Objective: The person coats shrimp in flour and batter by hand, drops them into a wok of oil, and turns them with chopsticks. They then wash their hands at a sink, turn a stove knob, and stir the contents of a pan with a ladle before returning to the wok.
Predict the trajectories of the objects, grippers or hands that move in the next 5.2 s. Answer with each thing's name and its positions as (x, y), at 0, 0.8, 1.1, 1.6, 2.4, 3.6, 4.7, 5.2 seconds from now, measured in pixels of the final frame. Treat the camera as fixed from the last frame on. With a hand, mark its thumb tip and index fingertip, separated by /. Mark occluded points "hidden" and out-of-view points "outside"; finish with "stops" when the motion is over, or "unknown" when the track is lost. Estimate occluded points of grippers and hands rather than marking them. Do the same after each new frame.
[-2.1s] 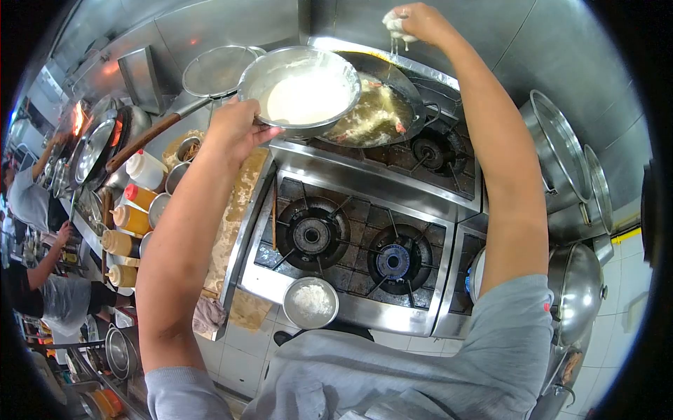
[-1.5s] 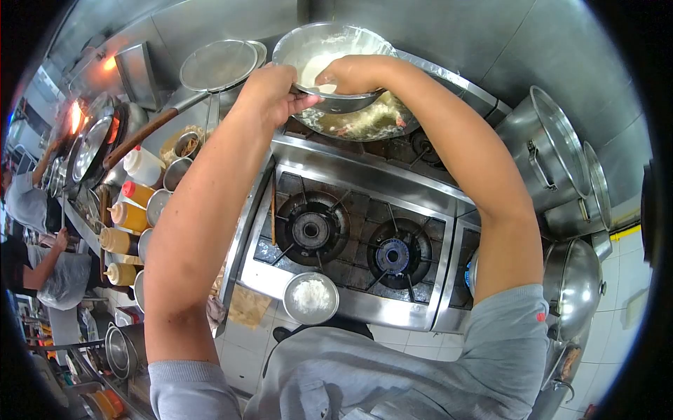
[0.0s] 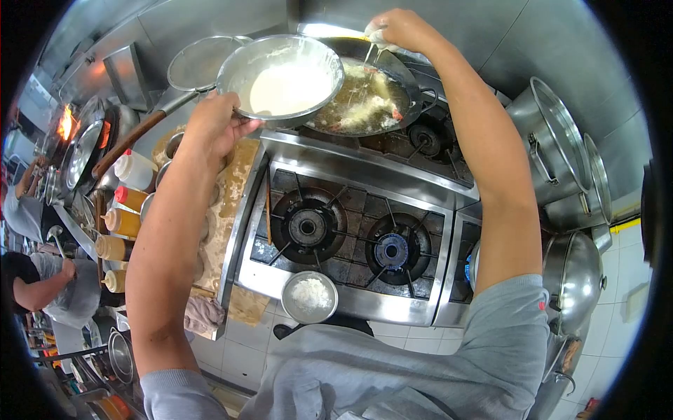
large steel batter bowl: (281, 80) (348, 59) (364, 47) (329, 56) (302, 66) (356, 63) (360, 65) (368, 50)
left hand: (240, 100)/(241, 91) (306, 72)/(305, 63) (329, 56)/(331, 50) (291, 69)/(289, 61) (263, 81)/(265, 74) (316, 55)/(326, 58) (327, 73)/(324, 66) (332, 61)/(331, 51)
right hand: (377, 36)/(370, 33) (354, 57)/(339, 39) (370, 72)/(351, 59) (414, 23)/(408, 20) (407, 45)/(401, 41) (373, 54)/(357, 37) (366, 87)/(345, 72) (403, 14)/(394, 15)

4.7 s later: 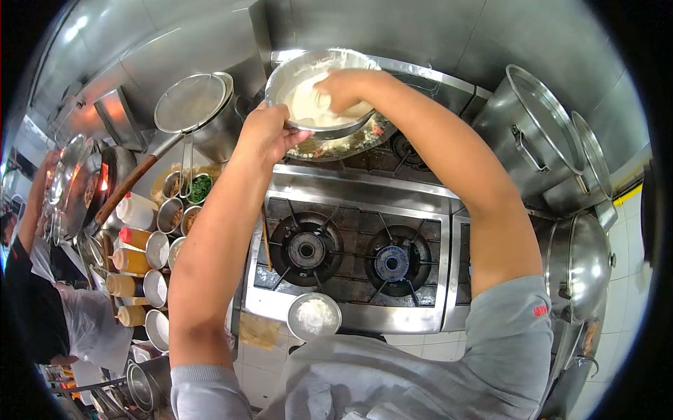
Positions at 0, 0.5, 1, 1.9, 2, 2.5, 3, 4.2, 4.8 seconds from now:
large steel batter bowl: (323, 92) (330, 75) (288, 104) (281, 123) (280, 125) (276, 140) (277, 188) (256, 288) (251, 325)
left hand: (291, 107)/(289, 99) (296, 92)/(295, 82) (255, 124)/(255, 113) (245, 147)/(246, 135) (244, 149)/(245, 136) (239, 166)/(241, 150) (239, 218)/(238, 201) (236, 324)/(230, 305) (236, 359)/(229, 340)
right hand: (336, 111)/(315, 99) (355, 33)/(348, 34) (372, 42)/(368, 41) (370, 50)/(365, 47) (369, 48)/(362, 45) (370, 51)/(364, 46) (372, 64)/(368, 61) (353, 16)/(349, 14) (338, 84)/(339, 79)

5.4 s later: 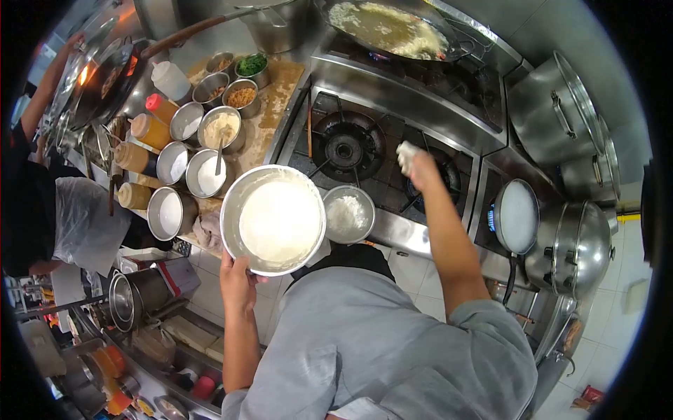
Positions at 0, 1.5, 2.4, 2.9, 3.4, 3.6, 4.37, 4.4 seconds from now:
large steel batter bowl: (273, 219) (357, 152) (533, 346) (572, 343) (598, 295) (599, 278) (595, 234) (593, 233)
small steel flour bowl: (347, 214) (417, 402) (495, 412) (515, 402) (517, 382) (521, 378) stops
left hand: (246, 256)/(242, 234) (331, 167)/(334, 152) (531, 347)/(535, 338) (571, 336)/(573, 329) (594, 297)/(595, 291) (597, 279)/(597, 274) (597, 233)/(595, 231) (595, 231)/(594, 230)
right hand: (405, 146)/(401, 151) (403, 416)/(404, 415) outside (517, 409)/(516, 408) (525, 393)/(523, 392) (537, 387)/(537, 387) (564, 360)/(563, 359) (564, 361)/(562, 360)

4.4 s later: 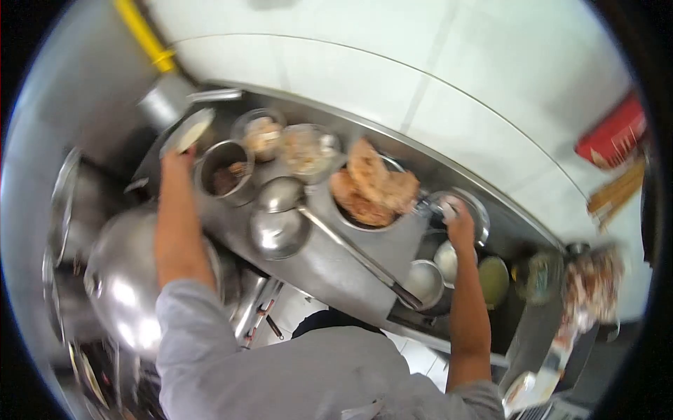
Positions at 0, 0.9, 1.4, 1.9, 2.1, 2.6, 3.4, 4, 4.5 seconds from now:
large steel batter bowl: (189, 133) (205, 132) (199, 139) stops
left hand: (178, 139)/(184, 136) (225, 134)/(223, 128) (458, 251)/(446, 236) (438, 249)/(427, 245) (432, 247)/(430, 251) (434, 259)/(436, 259) (443, 261)/(444, 256) (436, 282)/(429, 267) (333, 356)/(329, 351)
right hand: (446, 205)/(445, 201) (441, 248)/(441, 247) (458, 248)/(444, 243) (429, 270)/(429, 256) (441, 290)/(436, 277) (450, 277)/(444, 273) (439, 257)/(434, 255) (438, 264)/(434, 265) (377, 288)/(385, 278)

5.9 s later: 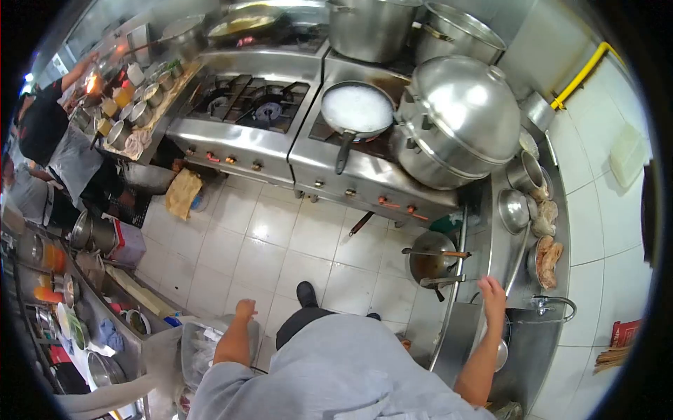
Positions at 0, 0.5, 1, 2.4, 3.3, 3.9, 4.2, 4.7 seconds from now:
long steel ladle with dark handle: (518, 257) (518, 257) (518, 254) (386, 108) (367, 121) (341, 119) (343, 104) (364, 111)
left hand: (255, 300)/(256, 299) (233, 332)/(235, 335) (248, 292)/(247, 294) (319, 181)/(322, 185) (323, 183)/(321, 186) (310, 188)/(309, 192) (223, 233)/(224, 231) (185, 273)/(187, 276)
right hand: (483, 284)/(484, 281) (368, 241)/(369, 238) (499, 303)/(507, 304) (391, 173)/(385, 182) (374, 186)/(368, 194) (355, 175)/(356, 185) (369, 160)/(378, 163) (386, 167)/(398, 157)

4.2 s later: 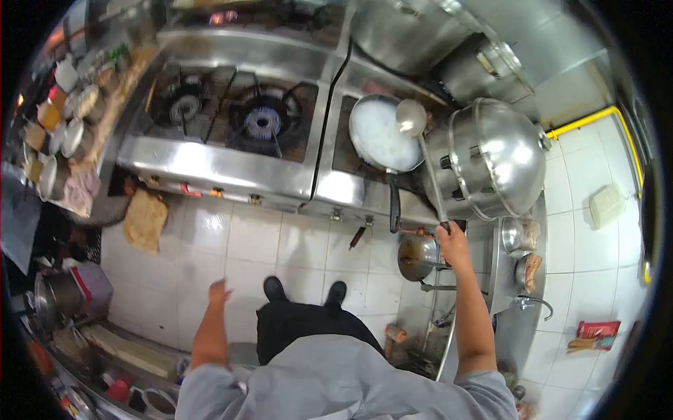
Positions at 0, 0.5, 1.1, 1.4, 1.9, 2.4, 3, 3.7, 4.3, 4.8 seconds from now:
long steel ladle with dark handle: (429, 168) (438, 173) (445, 186) (445, 178) (442, 179) (440, 185) (442, 182) (453, 193) (445, 201) (455, 163)
left hand: (225, 283)/(223, 279) (197, 343)/(197, 342) (218, 312)/(218, 310) (224, 317)/(223, 317) (229, 323)/(228, 322) (231, 320)/(230, 319) (232, 322)/(231, 321) (233, 323)/(232, 322) (234, 319)/(233, 318) (234, 325)/(234, 325)
right hand: (440, 229)/(443, 229) (444, 226)/(450, 212) (447, 237)/(449, 223) (445, 226)/(451, 213) (445, 227)/(448, 214) (447, 235)/(447, 221) (448, 234)/(452, 217) (461, 247)/(463, 233) (449, 240)/(440, 235) (456, 220)/(463, 200)

